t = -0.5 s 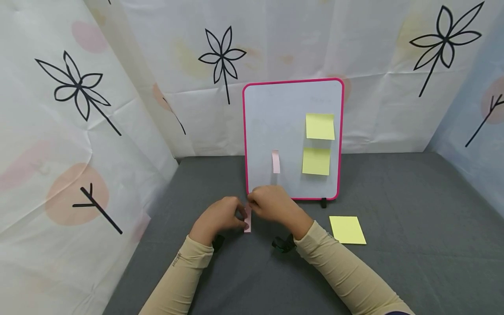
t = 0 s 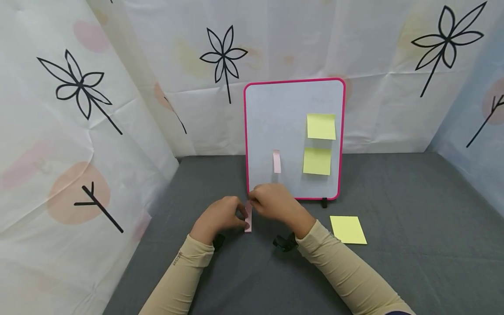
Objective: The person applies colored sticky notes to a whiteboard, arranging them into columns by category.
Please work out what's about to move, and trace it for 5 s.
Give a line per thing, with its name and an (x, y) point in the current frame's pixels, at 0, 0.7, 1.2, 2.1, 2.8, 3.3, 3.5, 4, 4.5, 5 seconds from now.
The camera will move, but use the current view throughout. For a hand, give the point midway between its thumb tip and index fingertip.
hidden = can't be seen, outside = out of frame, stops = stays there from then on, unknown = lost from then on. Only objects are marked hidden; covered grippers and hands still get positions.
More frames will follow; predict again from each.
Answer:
narrow pink sticky note: (249, 211) (251, 200) (255, 190) (267, 168) (290, 151) (292, 148) (289, 148) (287, 140) (285, 116) (278, 118)
left hand: (245, 226) (245, 226) (245, 226) (249, 214) (253, 209) (255, 209) (254, 210) (251, 207) stops
right hand: (253, 205) (254, 198) (257, 191) (274, 170) (296, 153) (298, 150) (296, 150) (293, 141) (292, 116) (283, 117)

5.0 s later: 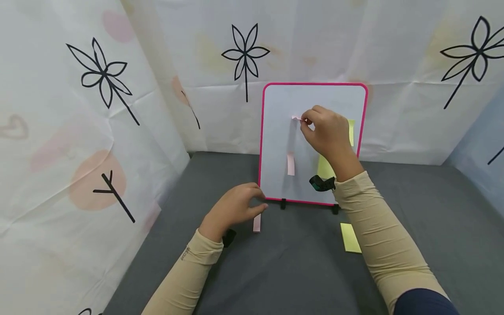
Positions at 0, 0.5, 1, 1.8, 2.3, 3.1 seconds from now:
narrow pink sticky note: (298, 120) (295, 124) (294, 127) stops
left hand: (264, 207) (263, 207) (269, 204) (287, 140) (293, 126) (295, 129)
right hand: (304, 119) (299, 126) (301, 131) (299, 121) stops

